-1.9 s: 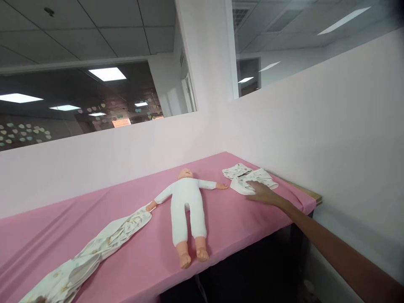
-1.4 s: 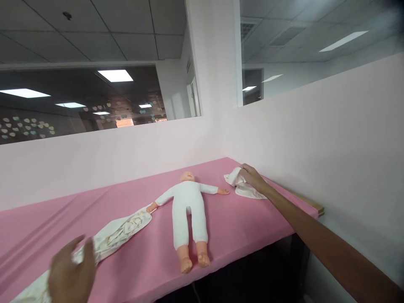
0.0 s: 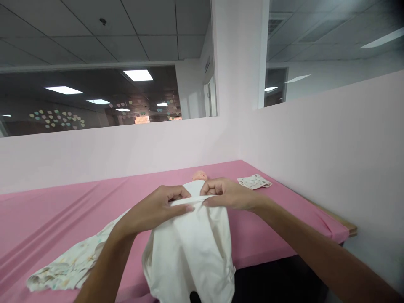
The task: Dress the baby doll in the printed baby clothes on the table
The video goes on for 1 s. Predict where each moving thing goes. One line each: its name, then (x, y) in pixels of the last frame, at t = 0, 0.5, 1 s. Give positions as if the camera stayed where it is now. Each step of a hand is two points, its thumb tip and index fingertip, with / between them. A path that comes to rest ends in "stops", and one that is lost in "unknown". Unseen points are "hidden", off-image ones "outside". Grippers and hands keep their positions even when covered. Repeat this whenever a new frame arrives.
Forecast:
white printed baby shirt: (191, 248) (182, 248) (172, 219)
left hand: (193, 207)/(189, 213) (116, 241)/(113, 245) (146, 188)/(141, 192)
right hand: (204, 206)/(202, 203) (228, 203)/(234, 206) (198, 171)/(202, 173)

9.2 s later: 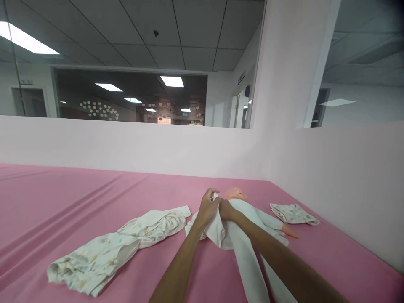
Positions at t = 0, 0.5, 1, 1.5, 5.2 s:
white printed baby shirt: (213, 225) (210, 219) (219, 212) (220, 214) (235, 217)
left hand: (219, 198)/(221, 192) (220, 233)/(226, 221) (247, 204)/(248, 200) (269, 219)/(268, 209) (249, 234)/(248, 233)

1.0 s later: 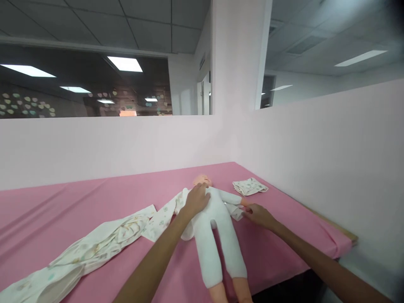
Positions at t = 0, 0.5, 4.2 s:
baby doll with white cloth body: (211, 211) (206, 212) (208, 221)
white printed baby shirt: (183, 209) (186, 209) (194, 212)
left hand: (207, 195)/(209, 190) (230, 203)/(229, 193) (205, 228)/(205, 226)
right hand: (244, 212)/(249, 217) (258, 203)/(258, 207) (222, 205)/(224, 205)

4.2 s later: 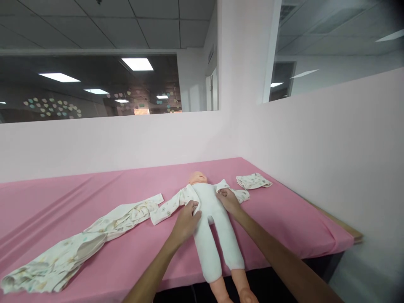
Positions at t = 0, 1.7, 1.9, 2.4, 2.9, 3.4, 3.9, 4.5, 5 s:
white printed baby shirt: (193, 199) (194, 201) (194, 199) (200, 194) (201, 201) (199, 203) (198, 199) (196, 201) (195, 199)
left hand: (199, 211)/(200, 210) (202, 182)/(201, 184) (200, 189)/(195, 190) (201, 201)/(200, 198) (199, 186)/(195, 190) (195, 186)/(194, 187) (194, 184)/(198, 184) (197, 184)/(200, 187) (199, 182)/(197, 188)
right hand: (219, 195)/(221, 195) (202, 182)/(201, 181) (215, 194)/(216, 191) (225, 207)/(230, 211) (215, 188)/(219, 192) (209, 187)/(210, 187) (204, 176)/(204, 179) (204, 181)/(200, 181) (204, 187)/(198, 185)

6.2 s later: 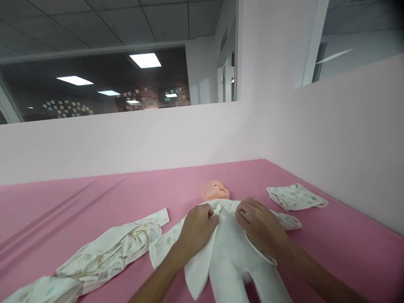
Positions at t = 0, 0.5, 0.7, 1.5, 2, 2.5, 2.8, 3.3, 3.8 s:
white printed baby shirt: (217, 223) (223, 218) (223, 216) (221, 218) (220, 222) (221, 223) (221, 219) (223, 221) (225, 221)
left hand: (212, 219)/(206, 222) (215, 216)/(221, 216) (219, 216)/(221, 223) (221, 221)/(223, 227) (226, 212)/(224, 223) (223, 211)/(223, 220) (215, 233)/(216, 242) (220, 237)/(229, 241) (226, 244)/(236, 250)
right hand: (241, 215)/(240, 220) (238, 211)/(235, 215) (233, 207)/(232, 212) (231, 220)/(224, 221) (233, 226)/(221, 222) (229, 230)/(224, 212) (247, 228)/(242, 230) (252, 239)/(250, 251) (252, 242)/(249, 251)

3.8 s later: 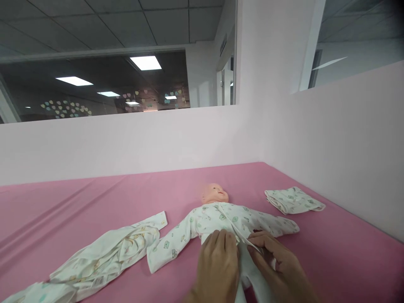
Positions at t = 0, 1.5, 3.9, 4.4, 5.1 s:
left hand: (224, 248)/(235, 254) (219, 246)/(228, 250) (231, 241)/(230, 239) (230, 247)/(232, 235) (225, 241)/(234, 244)
right hand: (250, 246)/(247, 255) (247, 246)/(244, 243) (244, 275)/(233, 240) (248, 278)/(230, 248) (248, 281)/(232, 249)

